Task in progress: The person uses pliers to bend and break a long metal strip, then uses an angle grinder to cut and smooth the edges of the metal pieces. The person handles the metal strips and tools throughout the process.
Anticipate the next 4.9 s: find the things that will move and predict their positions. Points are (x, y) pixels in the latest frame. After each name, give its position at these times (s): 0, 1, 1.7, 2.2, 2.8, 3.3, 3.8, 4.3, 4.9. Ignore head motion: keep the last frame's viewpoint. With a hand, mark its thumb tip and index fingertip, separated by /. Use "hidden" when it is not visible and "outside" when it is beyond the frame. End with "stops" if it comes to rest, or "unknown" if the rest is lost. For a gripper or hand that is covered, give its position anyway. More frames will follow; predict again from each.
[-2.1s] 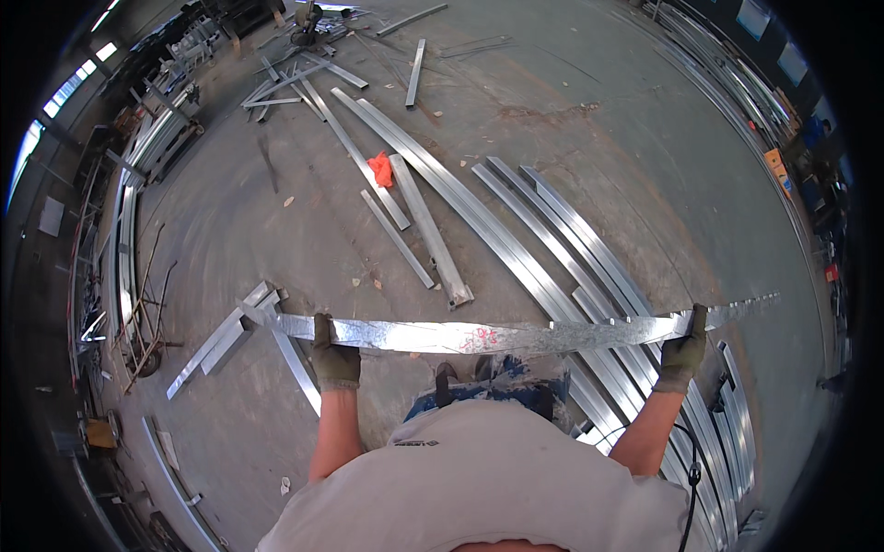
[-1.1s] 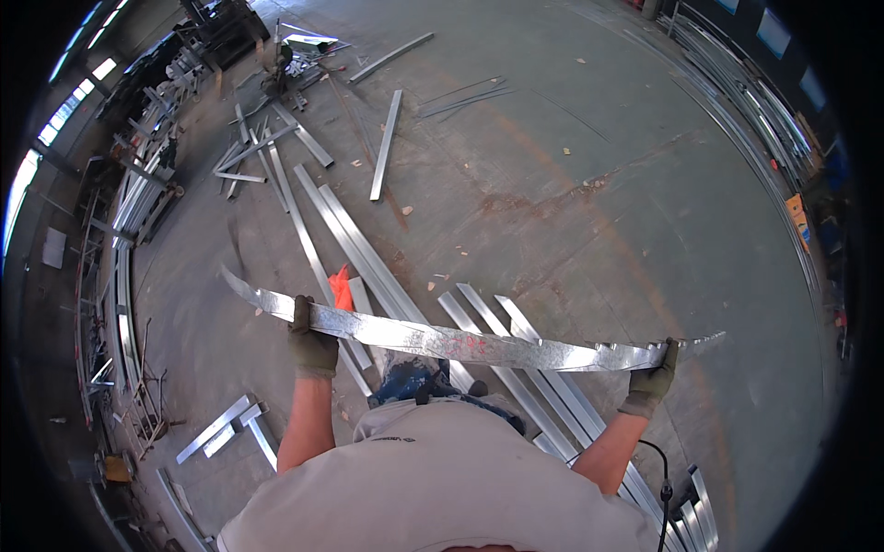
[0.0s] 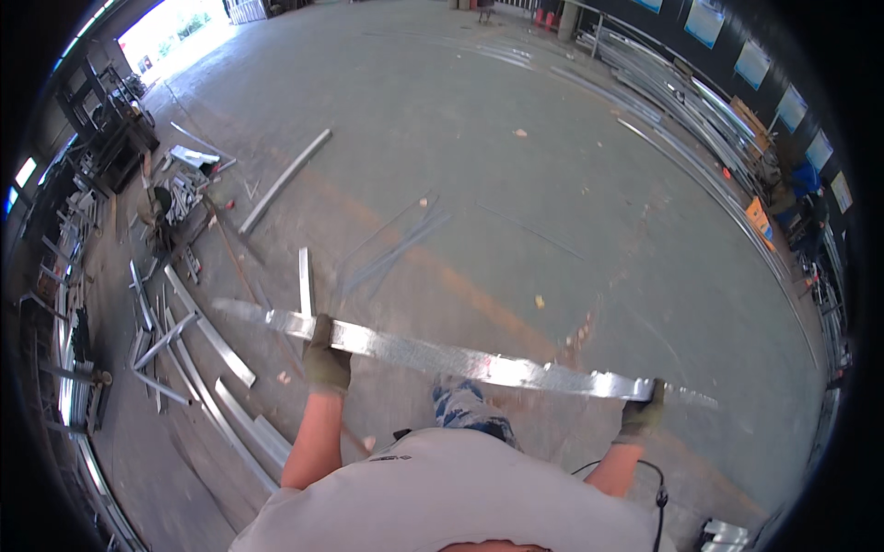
long notched metal strip: (539, 377) (499, 122) (487, 60) (477, 37) (470, 22) (462, 10) (454, 8) (449, 1) outside
left hand: (324, 325)/(324, 322) (359, 100)/(359, 102) (384, 45)/(384, 49) (399, 26)/(398, 28) (407, 8)/(406, 11) (406, 4)/(405, 6) outside/(406, 1) outside outside
right hand: (660, 382)/(657, 381) (604, 153)/(602, 155) (561, 81)/(560, 84) (548, 55)/(548, 58) (530, 39)/(528, 40) (516, 22)/(515, 23) (501, 20)/(502, 22) (487, 10)/(488, 12) (483, 2)/(484, 4)

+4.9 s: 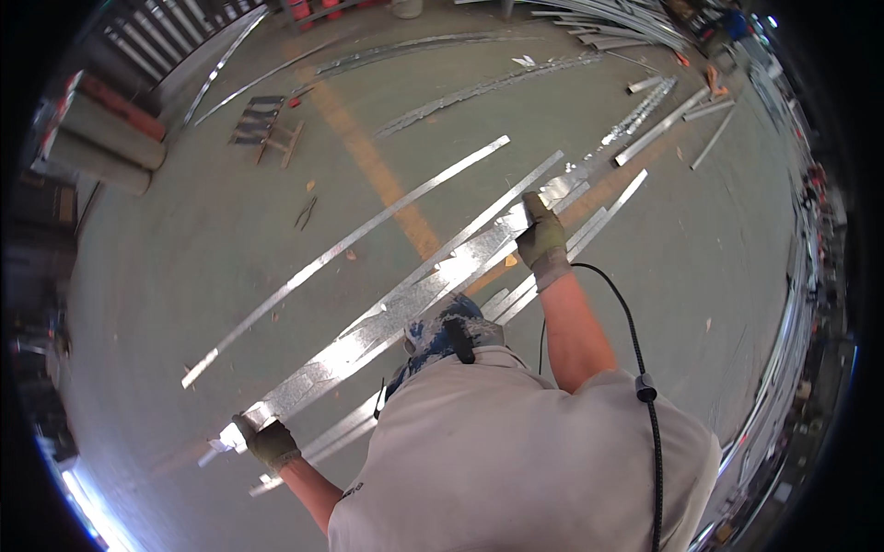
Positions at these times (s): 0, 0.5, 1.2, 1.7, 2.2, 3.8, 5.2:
long notched metal strip: (435, 287) (351, 229) (344, 211) (365, 185) (423, 150) (418, 103) (362, 193)
left hand: (234, 418)/(237, 405) (176, 339)/(186, 333) (196, 303)/(200, 310) (220, 286)/(226, 291) (226, 211)/(227, 213) (338, 88)/(347, 93) (372, 187)/(371, 190)
right hand: (530, 195)/(524, 192) (426, 163)/(422, 169) (358, 167)/(361, 171) (362, 172)/(372, 180) (358, 177)/(361, 180) (325, 141)/(329, 149) (285, 253)/(286, 255)

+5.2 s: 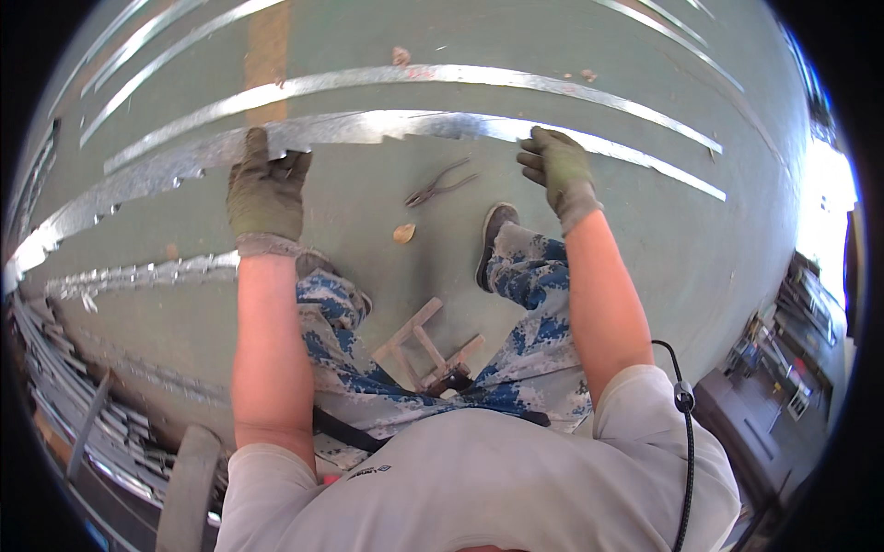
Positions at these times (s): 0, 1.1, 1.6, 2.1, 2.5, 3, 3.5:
long notched metal strip: (283, 137) (330, 126) (356, 108) (273, 101) (97, 411) (108, 226) (797, 238)
left hand: (253, 137)/(262, 135) (216, 142)/(235, 132) (172, 124)/(190, 116) (100, 159)/(124, 145) unknown
right hand: (531, 130)/(527, 134) (532, 116)/(517, 120) (629, 151)/(608, 141) (667, 201)/(626, 177) (643, 166)/(607, 149) (711, 226)/(715, 202) (818, 369)/(824, 360)

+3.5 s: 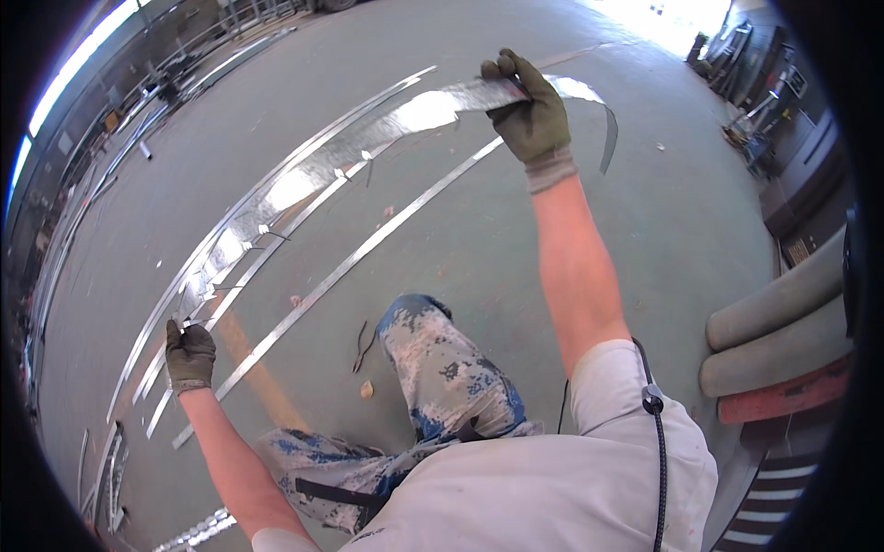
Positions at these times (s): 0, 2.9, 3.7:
long notched metal strip: (297, 182) (139, 97) (305, 237)
right hand: (518, 64)/(502, 58) (241, 81)/(228, 75) (328, 223)/(312, 214)

